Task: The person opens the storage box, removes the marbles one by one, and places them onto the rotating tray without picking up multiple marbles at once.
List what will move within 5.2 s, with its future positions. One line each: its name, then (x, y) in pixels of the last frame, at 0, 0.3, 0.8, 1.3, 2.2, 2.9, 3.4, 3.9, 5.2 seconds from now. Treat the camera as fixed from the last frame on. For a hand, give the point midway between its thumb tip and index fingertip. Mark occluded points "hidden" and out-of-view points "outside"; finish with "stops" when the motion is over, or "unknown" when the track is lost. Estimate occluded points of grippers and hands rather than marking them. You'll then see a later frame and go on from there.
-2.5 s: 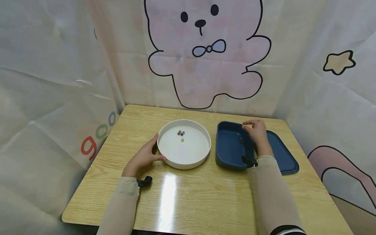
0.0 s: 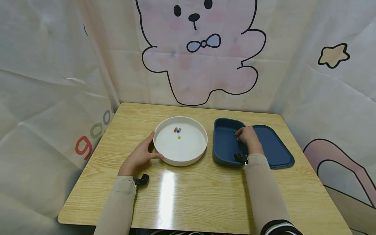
orange-brown glass marble: hidden hidden (235, 130) (234, 120) (217, 119) (205, 120) (194, 122) (186, 130) (185, 138)
right hand: (240, 138) (239, 136) (240, 128) (237, 120) (219, 118) (206, 120) (196, 122) (188, 130) (199, 127)

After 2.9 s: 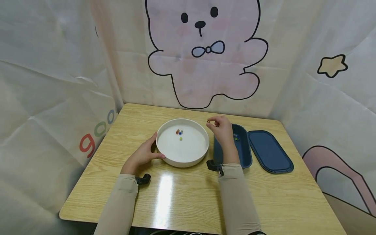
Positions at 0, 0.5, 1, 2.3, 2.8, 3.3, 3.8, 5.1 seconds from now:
orange-brown glass marble: (208, 122) (197, 123) (189, 131) (187, 139) stops
right hand: (209, 122) (199, 124) (191, 132) (202, 129) (228, 126) (240, 130) (239, 131) (232, 129)

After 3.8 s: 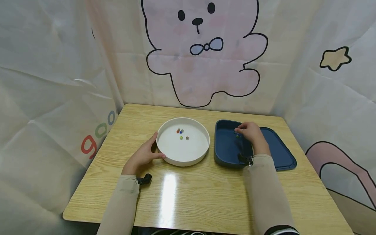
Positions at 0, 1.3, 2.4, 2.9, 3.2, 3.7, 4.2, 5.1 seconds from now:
amber glass marble: hidden hidden (220, 134) (223, 128) (223, 124) (220, 121) (214, 120) (196, 120)
right hand: (240, 129) (232, 127) (223, 135) (225, 128) (225, 125) (222, 122) (215, 121) (198, 119)

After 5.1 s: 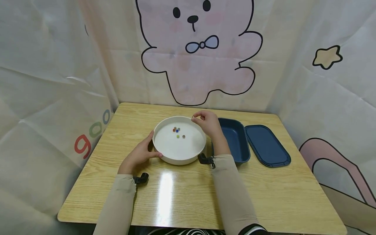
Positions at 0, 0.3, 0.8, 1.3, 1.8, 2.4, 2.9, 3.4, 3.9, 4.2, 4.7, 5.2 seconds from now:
amber glass marble: (193, 118) (187, 120) (183, 125) (183, 130) stops
green glass marble: hidden hidden hidden hidden hidden hidden hidden hidden hidden hidden (217, 137) (218, 129)
right hand: (195, 118) (189, 120) (185, 125) (192, 116) (210, 117) (222, 119) (222, 127) (219, 135) (218, 139) (218, 140) (217, 140) (219, 131)

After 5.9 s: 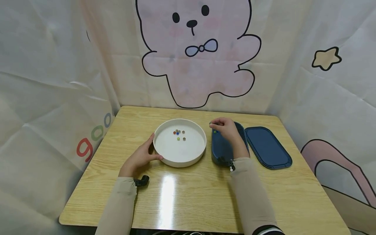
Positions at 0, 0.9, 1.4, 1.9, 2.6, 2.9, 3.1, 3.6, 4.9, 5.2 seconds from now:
green glass marble: (210, 125) (192, 125) (185, 130) (198, 137) stops
right hand: (212, 125) (194, 126) (185, 131) (188, 128) (204, 123) (211, 121) (214, 119) (221, 116) (223, 122) (221, 126)

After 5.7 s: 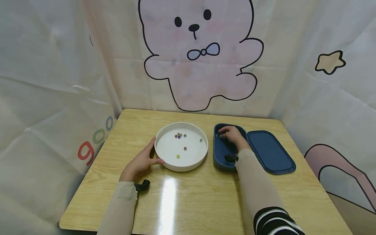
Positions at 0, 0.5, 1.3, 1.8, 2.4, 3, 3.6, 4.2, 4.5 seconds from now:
blue glass marble: hidden (219, 135) (219, 130) (215, 123) (202, 124) (189, 128) (182, 132) (196, 155) (196, 155)
right hand: (223, 134) (222, 135) (221, 130) (217, 123) (204, 124) (191, 129) (185, 132) (189, 121) (198, 119)

